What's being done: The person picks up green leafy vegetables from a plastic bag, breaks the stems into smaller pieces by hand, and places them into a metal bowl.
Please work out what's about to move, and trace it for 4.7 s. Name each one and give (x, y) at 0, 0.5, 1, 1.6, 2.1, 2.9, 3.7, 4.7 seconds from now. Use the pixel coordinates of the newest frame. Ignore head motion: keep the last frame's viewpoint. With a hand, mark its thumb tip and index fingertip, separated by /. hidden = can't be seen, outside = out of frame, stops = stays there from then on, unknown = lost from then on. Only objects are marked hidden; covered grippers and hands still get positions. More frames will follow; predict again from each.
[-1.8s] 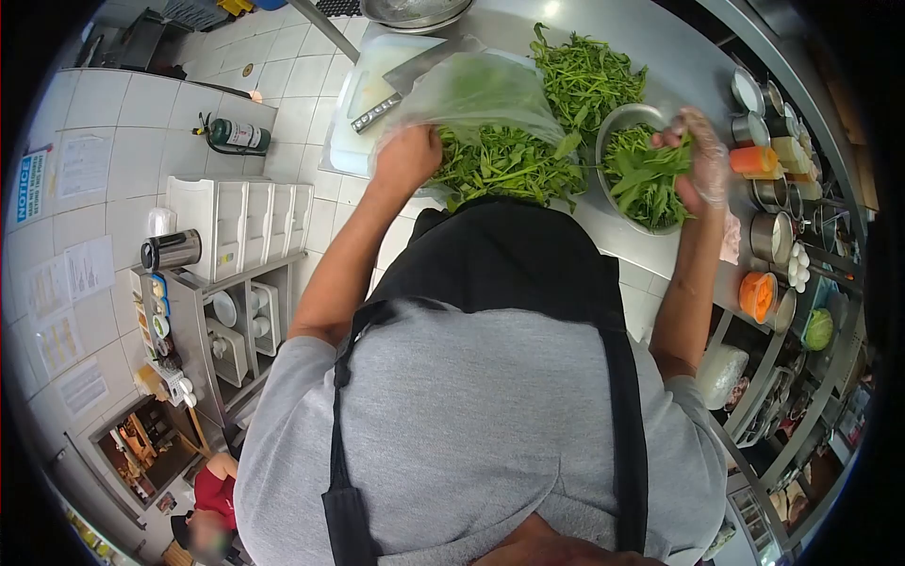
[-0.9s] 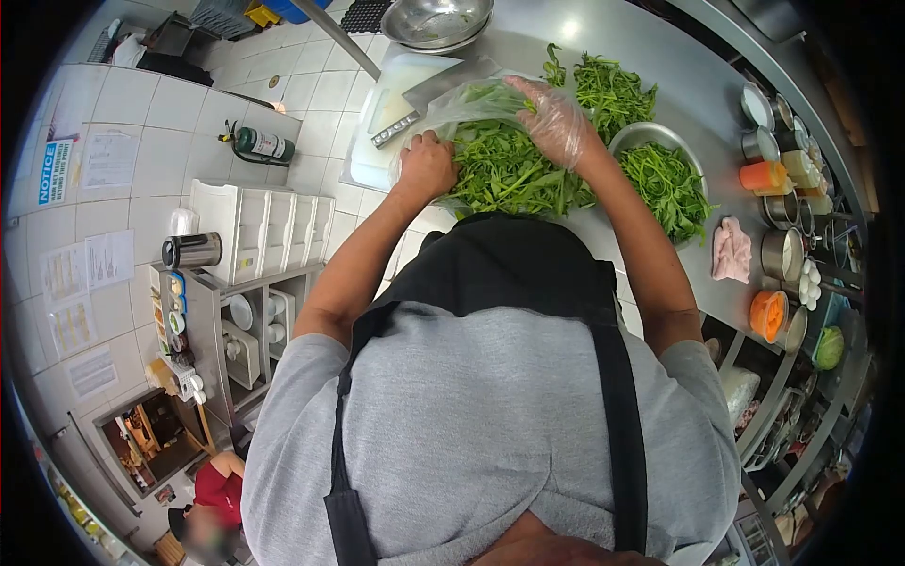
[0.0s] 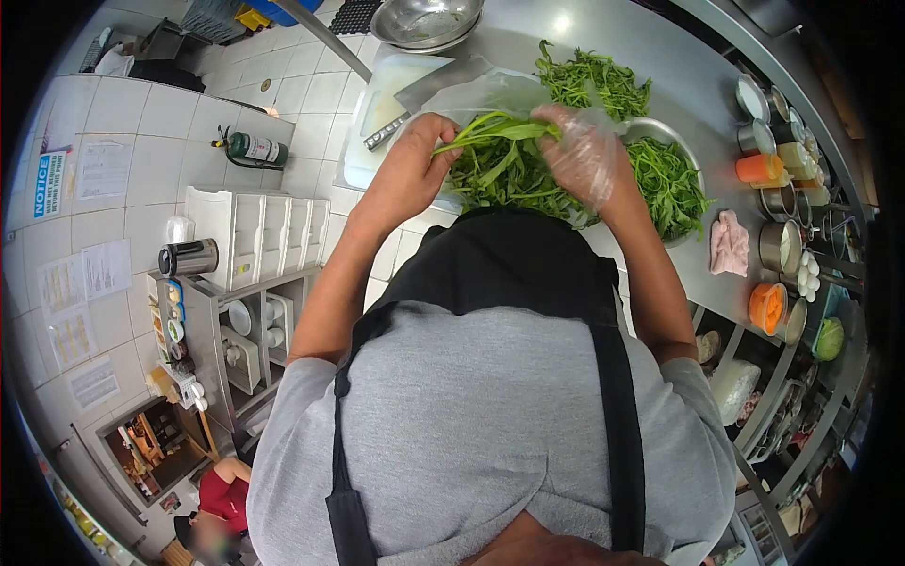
leafy green stalk: (495, 130) (533, 108) (548, 74) (552, 69) (545, 96) (603, 213) (550, 110) (582, 132)
left hand: (453, 150)/(446, 141) (451, 169)/(445, 118) (467, 90)/(483, 108) (472, 87)/(485, 102) (519, 84)/(513, 109) (468, 195)/(453, 211) (469, 175)/(463, 165) (564, 115)/(557, 116)
right hand: (546, 148)/(539, 121) (566, 98)/(544, 85) (585, 67)/(594, 43) (541, 129)/(542, 102) (533, 93)/(535, 81) (600, 167)/(601, 157) (493, 166)/(471, 145) (572, 132)/(574, 115)

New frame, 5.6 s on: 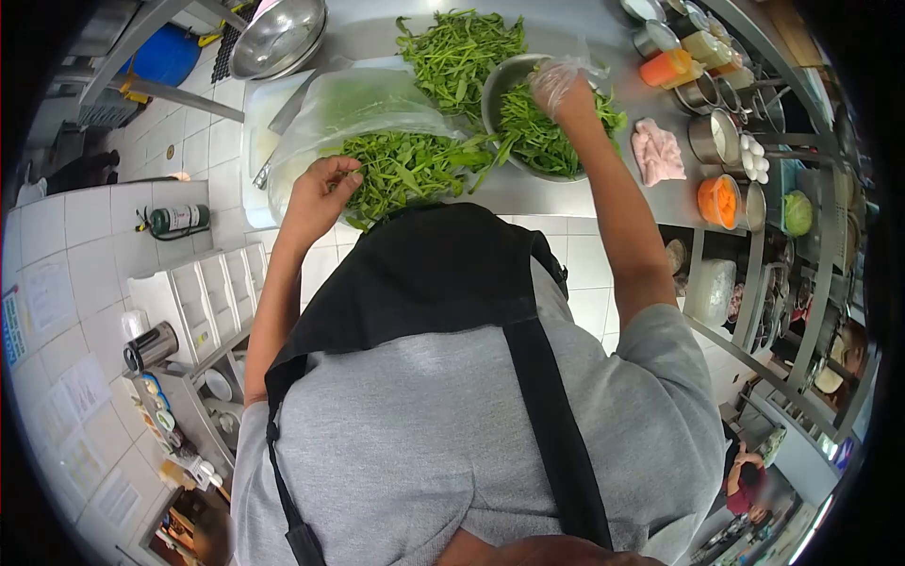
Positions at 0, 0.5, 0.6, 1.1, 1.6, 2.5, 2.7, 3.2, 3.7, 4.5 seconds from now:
clear plastic bag of greens: (365, 125) (351, 127) (348, 129) (366, 122) (357, 117) (346, 122) stops
bunch of leafy green stalks: hidden hidden hidden hidden (350, 129) (348, 113) (366, 104) (395, 85) (351, 115) (317, 104)
left hand: (356, 177)/(354, 167) (318, 139)/(328, 130) (308, 123)/(319, 108) (334, 142)/(331, 131) (327, 116)/(321, 112) (347, 138)/(353, 108) (349, 140)/(353, 97) (292, 99)/(328, 118) (315, 154)/(321, 151) (305, 127)/(310, 120)
right hand: (539, 83)/(548, 78) (514, 79)/(529, 63) (507, 96)/(520, 67) (461, 124)/(461, 122) (380, 165)/(377, 99) (360, 137)/(357, 74) (364, 100)/(365, 97) (403, 76)/(397, 62) (440, 126)/(426, 104) (368, 136)/(366, 129)

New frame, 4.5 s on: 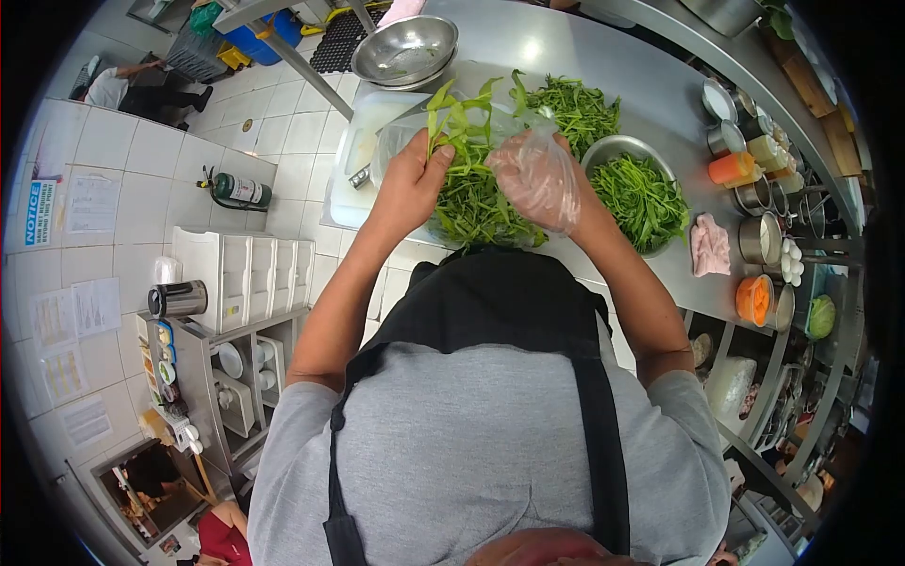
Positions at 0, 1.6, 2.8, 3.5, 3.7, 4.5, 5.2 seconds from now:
bunch of leafy green stalks: (467, 130) (482, 148) (696, 246) (622, 181) hidden hidden hidden
leafy green stalk: hidden hidden hidden hidden (479, 168) (469, 147) (504, 173)
left hand: (452, 146)/(453, 141) (442, 147)/(433, 149) (568, 78)/(555, 79) (443, 146)/(448, 156) (461, 172)/(458, 164) (441, 149)/(440, 141) (473, 150)/(475, 152)
right hand: (504, 174)/(501, 167) (553, 171)/(538, 151) (719, 192)/(714, 187) (615, 163)/(630, 159) (633, 150)/(637, 148) (491, 143)/(491, 129) (490, 147)/(492, 133)

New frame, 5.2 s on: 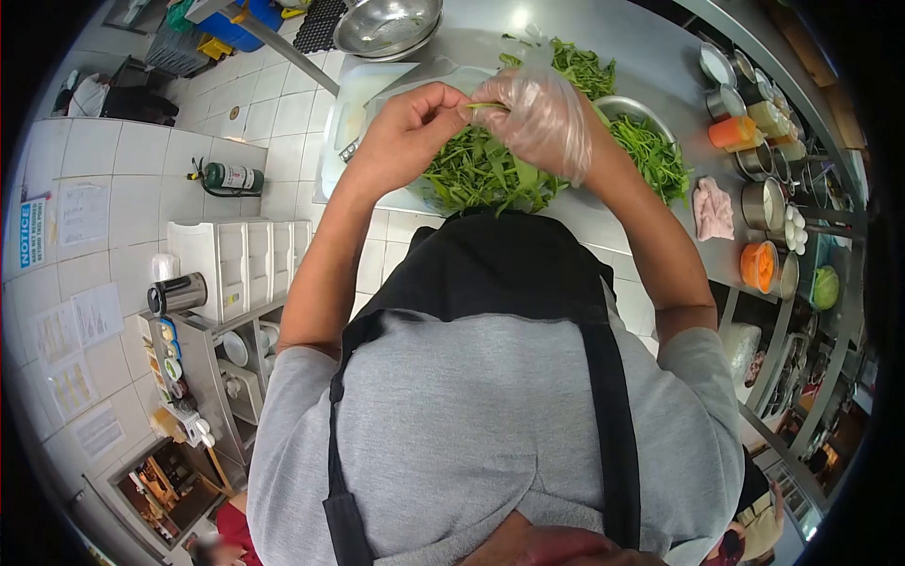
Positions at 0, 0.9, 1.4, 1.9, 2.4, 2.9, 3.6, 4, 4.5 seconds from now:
leafy green stalk: (498, 134) (558, 154) hidden hidden hidden hidden hidden hidden hidden
thin leafy green stalk: hidden hidden hidden (438, 136) (391, 51) outside outside (573, 165) (544, 149)
leafy green stalk: hidden hidden hidden hidden hidden hidden hidden (496, 181) (441, 138)
left hand: (463, 112)/(465, 115) (501, 128)/(505, 119) (409, 135)/(412, 134) (417, 130)/(415, 119) (371, 39)/(367, 36) outside outside (479, 176)/(472, 175) (419, 93)/(419, 107)
right hand: (481, 108)/(482, 93) (548, 102)/(548, 110) (479, 128)/(489, 98) (481, 152)/(479, 127) (563, 142)/(560, 120) (622, 84)/(619, 68) (516, 5)/outside (602, 123)/(594, 128) (553, 95)/(545, 96)

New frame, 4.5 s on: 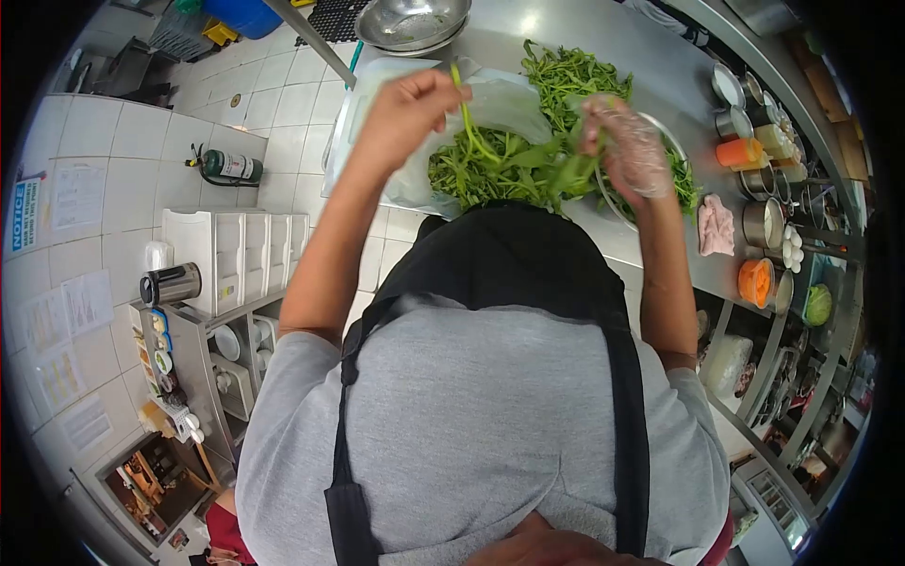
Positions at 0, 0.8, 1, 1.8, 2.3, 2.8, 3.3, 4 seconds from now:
clear plastic bag of greens: (467, 127) (467, 127) (467, 127) (492, 125) (498, 116) (499, 111) (494, 115) (513, 114)
leafy green stalk: (481, 141) (585, 53) (576, 110) hidden hidden hidden hidden hidden
clump of leafy greens: hidden hidden hidden (524, 146) (520, 134) (525, 141) (504, 176) (516, 168)
left hand: (463, 93)/(460, 107) (575, 24)/(562, 33) (587, 59)/(581, 58) (505, 114)/(519, 112) (510, 130)/(502, 121) (516, 137)/(508, 115) (489, 193)/(504, 164) (497, 128)/(499, 110)
right hand: (594, 111)/(585, 111) (587, 44)/(592, 36) (608, 53)/(605, 56) (544, 153)/(557, 105) (561, 145)/(570, 98) (560, 129)/(572, 131) (579, 106)/(586, 111) (593, 119)/(603, 115)

